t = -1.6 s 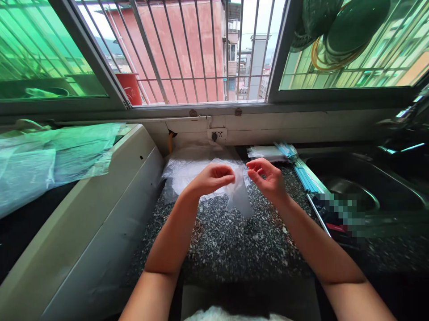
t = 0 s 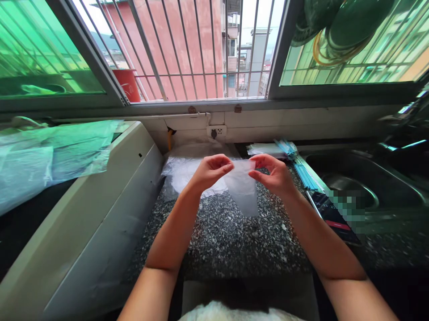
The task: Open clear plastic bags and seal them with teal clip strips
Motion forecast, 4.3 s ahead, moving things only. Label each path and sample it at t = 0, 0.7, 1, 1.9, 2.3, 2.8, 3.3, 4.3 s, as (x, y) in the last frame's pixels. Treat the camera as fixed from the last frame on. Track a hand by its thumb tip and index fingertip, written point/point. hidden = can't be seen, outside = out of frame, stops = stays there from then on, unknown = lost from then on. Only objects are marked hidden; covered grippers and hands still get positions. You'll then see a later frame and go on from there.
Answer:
clear plastic bag: (243, 187) (237, 190) (236, 189) (230, 180) (229, 180) (223, 175) (218, 169) (227, 177)
left hand: (238, 166)/(232, 170) (241, 171)/(239, 171) (235, 163)/(232, 168) (225, 155)/(221, 159) (223, 155)/(218, 159) (215, 150)/(212, 154) (204, 144)/(202, 149) (222, 154)/(219, 157)
right hand: (247, 172)/(250, 165) (242, 174)/(244, 177) (237, 181)/(241, 178) (238, 177)/(240, 182) (236, 179)/(239, 181) (237, 180)/(240, 184) (239, 184)/(243, 188) (239, 182)/(239, 183)

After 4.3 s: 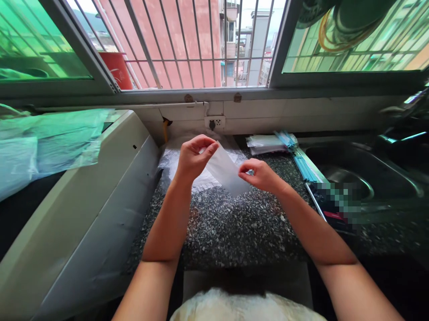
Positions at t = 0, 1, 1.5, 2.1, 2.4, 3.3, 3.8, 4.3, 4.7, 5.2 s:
clear plastic bag: (227, 169) (237, 183) (239, 174) (245, 175) (247, 171) (247, 170) (242, 175) (244, 180) stops
left hand: (222, 144)/(218, 148) (237, 156)/(236, 161) (234, 154)/(228, 160) (245, 159)/(239, 163) (245, 158)/(239, 164) (246, 159)/(243, 159) (239, 149)/(234, 153) (249, 158)/(246, 162) (252, 160)/(247, 163) (247, 156)/(241, 161)
right hand: (239, 174)/(239, 176) (239, 170)/(242, 175) (245, 163)/(249, 167) (257, 154)/(260, 157) (260, 151)/(262, 155) (260, 152)/(262, 156) (253, 156)/(256, 160) (251, 160)/(253, 163) stops

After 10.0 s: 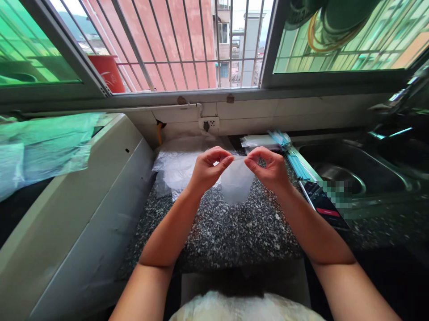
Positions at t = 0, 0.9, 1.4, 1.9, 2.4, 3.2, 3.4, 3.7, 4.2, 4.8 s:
clear plastic bag: (237, 180) (238, 182) (240, 179) (241, 179) (240, 181) (248, 176) (247, 175) (247, 183) (237, 205) (218, 195)
bunch of teal clip strips: (296, 167) (296, 167) (296, 167) (296, 167) (296, 167) (296, 167) (296, 167) (296, 167) (296, 167) (285, 166)
left hand: (236, 158)/(232, 162) (240, 160)/(235, 165) (237, 158)/(232, 161) (242, 163)/(236, 167) (245, 165)/(240, 170) (249, 173)/(245, 178) (250, 175)/(246, 174) (250, 182)/(243, 184) (237, 195)/(230, 198) (217, 187)/(214, 188)
right hand: (245, 159)/(249, 163) (242, 160)/(245, 165) (245, 159)/(248, 162) (246, 159)/(249, 162) (241, 162)/(245, 161) (257, 151)/(261, 155) (254, 154)/(258, 158) (250, 162)/(252, 165) (243, 169)/(242, 168) (282, 159)/(287, 157)

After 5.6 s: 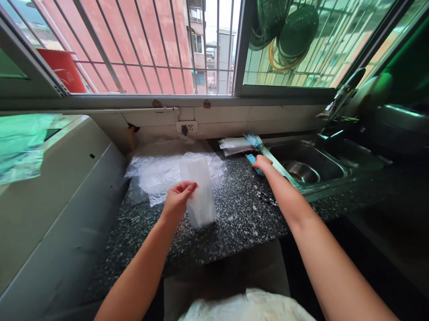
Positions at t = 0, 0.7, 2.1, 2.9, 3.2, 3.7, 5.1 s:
clear plastic bag: (198, 192) (197, 196) (200, 202) (202, 208) (204, 208) stops
teal clip strip: hidden hidden (228, 151) (209, 182) (211, 185) (208, 188) (210, 188)
bunch of teal clip strips: (254, 163) (243, 166) hidden (240, 167) stops
left hand: (198, 184)/(195, 188) (198, 185)/(195, 191) (202, 188)/(198, 195) (206, 189)/(204, 192) (209, 189)/(206, 194) (210, 192)/(206, 195) (199, 181)/(204, 193)
right hand: (253, 166)/(255, 161) (247, 165)/(248, 164) (233, 158)/(232, 157) (218, 185)/(215, 184) (221, 189)/(217, 187) (218, 191)/(215, 190) (218, 190)/(215, 189)

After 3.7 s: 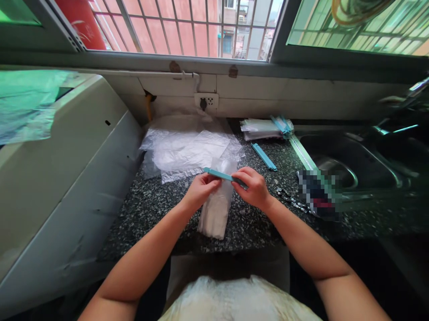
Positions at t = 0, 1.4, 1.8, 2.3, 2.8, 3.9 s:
left hand: (224, 182)/(219, 184) (214, 166)/(217, 180) (214, 167)/(216, 181) (216, 169)/(214, 182) (215, 169)/(214, 183) (212, 167)/(211, 181)

